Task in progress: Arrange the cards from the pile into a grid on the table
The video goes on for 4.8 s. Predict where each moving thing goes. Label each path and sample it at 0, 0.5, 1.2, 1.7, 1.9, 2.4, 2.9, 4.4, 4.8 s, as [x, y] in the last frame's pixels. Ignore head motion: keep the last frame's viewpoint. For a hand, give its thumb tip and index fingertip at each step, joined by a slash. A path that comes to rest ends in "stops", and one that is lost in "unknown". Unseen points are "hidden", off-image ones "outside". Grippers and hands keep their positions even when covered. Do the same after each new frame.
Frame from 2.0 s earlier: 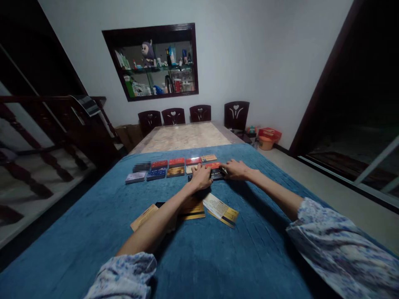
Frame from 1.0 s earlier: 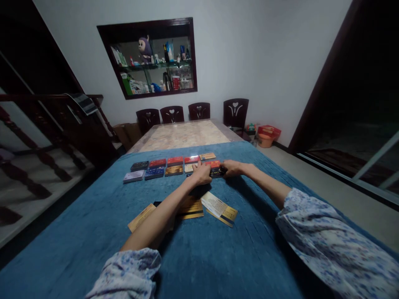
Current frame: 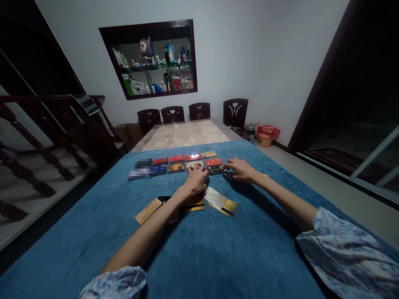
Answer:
black card with silver back: [215, 198] [215, 198] [215, 198] [220, 199] [221, 198] [220, 198] [219, 195] [219, 184] [219, 183]
left hand: [204, 181]/[209, 178] [201, 197]/[211, 195] [206, 199]/[213, 199] [216, 202]/[215, 197] [219, 202]/[215, 198] [211, 201]/[214, 201] [208, 192]/[214, 197] [208, 190]/[214, 180] [209, 191]/[214, 178]
right hand: [228, 174]/[223, 170] [225, 189]/[220, 190] [226, 197]/[223, 195] [224, 210]/[222, 197] [224, 206]/[223, 197] [228, 203]/[227, 200] [228, 192]/[226, 195] [229, 190]/[221, 176] [228, 190]/[221, 175]

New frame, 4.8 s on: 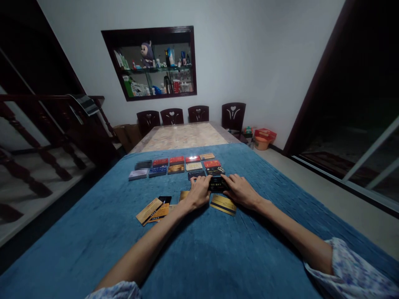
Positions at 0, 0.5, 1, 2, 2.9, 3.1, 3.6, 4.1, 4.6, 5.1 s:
black card with silver back: [218, 184] [217, 177] [217, 170] stops
left hand: [207, 192]/[213, 178] [208, 186]/[212, 175] [208, 178]/[210, 170] [209, 176]/[209, 172] [207, 179]/[211, 172] [207, 183]/[212, 177] [211, 200]/[219, 192] [213, 209]/[220, 203] [214, 207]/[218, 204] [210, 198]/[218, 201]
right hand: [226, 190]/[220, 176] [223, 185]/[219, 173] [223, 176]/[219, 168] [223, 176]/[219, 170] [223, 175]/[219, 166] [226, 172]/[223, 170] [228, 188]/[229, 189] [225, 215]/[228, 206] [230, 214]/[229, 207] [232, 202]/[228, 204]

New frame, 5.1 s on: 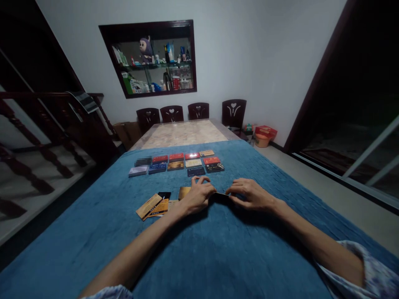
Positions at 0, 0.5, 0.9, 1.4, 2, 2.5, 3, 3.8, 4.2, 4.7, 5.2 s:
gold card with black stripe: [222, 196] [221, 190] [223, 188] [223, 187] [222, 185] [220, 184] [204, 180] [177, 169] [175, 165] stops
left hand: [209, 194]/[217, 196] [210, 187]/[215, 191] [209, 188]/[221, 181] [210, 190]/[219, 182] [213, 192]/[218, 181] [210, 192]/[214, 181] [195, 189]/[200, 177] [170, 178]/[176, 168] [168, 172]/[173, 166] stops
right hand: [231, 197]/[227, 199] [231, 187]/[225, 186] [233, 188]/[225, 184] [232, 190]/[223, 181] [232, 192]/[223, 178] [228, 190]/[223, 178] [213, 186]/[209, 175] [187, 175]/[186, 168] [184, 171]/[183, 165] stops

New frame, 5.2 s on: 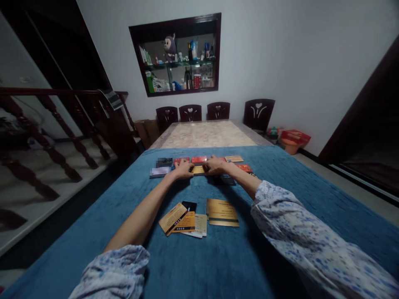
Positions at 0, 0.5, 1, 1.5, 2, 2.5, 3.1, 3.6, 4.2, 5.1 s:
tan VIP card: [173, 218] [173, 218] [173, 218] [173, 218] [173, 218] [173, 221] [172, 221] [172, 212] [171, 205] [172, 202]
left hand: [192, 176]/[195, 171] [191, 176]/[195, 170] [185, 177]/[190, 169] [174, 196]/[179, 190] [170, 213]/[173, 212] [175, 230]/[170, 225] [165, 231]/[166, 229] [161, 217]/[166, 220] [160, 210]/[167, 206] [164, 205]/[167, 196]
right hand: [207, 174]/[207, 171] [207, 175]/[207, 172] [203, 172]/[199, 167] [192, 185]/[191, 188] [183, 209]/[176, 207] [187, 220]/[179, 217] [185, 221]/[181, 217] [182, 206]/[178, 208] [186, 200]/[175, 195] [185, 202]/[175, 189]

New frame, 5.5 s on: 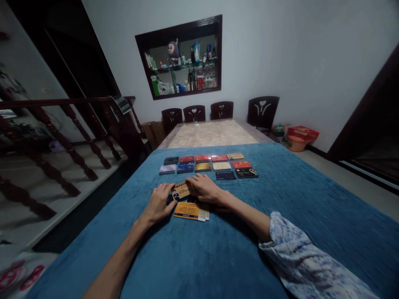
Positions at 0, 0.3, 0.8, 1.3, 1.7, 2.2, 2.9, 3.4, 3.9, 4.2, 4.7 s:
tan VIP card: [181, 192] [182, 192] [192, 188] [212, 177] [224, 166] [232, 156] [236, 153] stops
left hand: [174, 200]/[177, 186] [175, 199]/[179, 187] [186, 195]/[189, 184] [205, 184]/[207, 175] [217, 173]/[217, 166] [225, 162]/[224, 159] [229, 158]/[229, 157] [229, 159]/[229, 159] [228, 158]/[229, 156] [224, 163]/[227, 159] [217, 180]/[221, 176]
right hand: [193, 192]/[187, 184] [193, 192]/[188, 184] [202, 188]/[199, 181] [221, 181]/[218, 175] [231, 171]/[229, 166] [240, 161]/[237, 158] [241, 156]/[240, 154] [241, 156]/[239, 155] [241, 155]/[238, 151] [240, 155]/[239, 157] [236, 172]/[233, 174]

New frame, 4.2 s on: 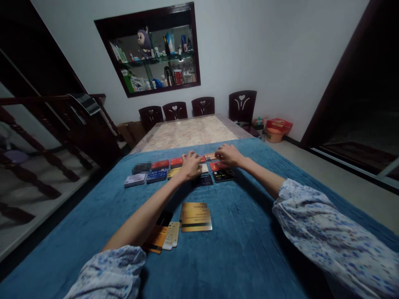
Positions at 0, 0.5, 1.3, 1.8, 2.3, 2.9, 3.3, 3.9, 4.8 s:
gold card with black stripe: [196, 215] [196, 215] [193, 216] [194, 217] [194, 214] [193, 212] [194, 207] [193, 205] [184, 191]
left hand: [200, 167]/[203, 162] [191, 189]/[196, 184] [185, 225]/[190, 219] [190, 238]/[190, 229] [188, 227]/[189, 228] [178, 215]/[188, 207] [177, 214]/[189, 202] [179, 212]/[188, 198] [171, 201]/[178, 187]
right hand: [217, 157]/[216, 159] [212, 177]/[210, 179] [201, 225]/[202, 219] [204, 237]/[203, 224] [202, 224]/[201, 219] [207, 207]/[199, 203] [206, 209]/[196, 198] [204, 213]/[195, 194] [193, 198]/[188, 185]

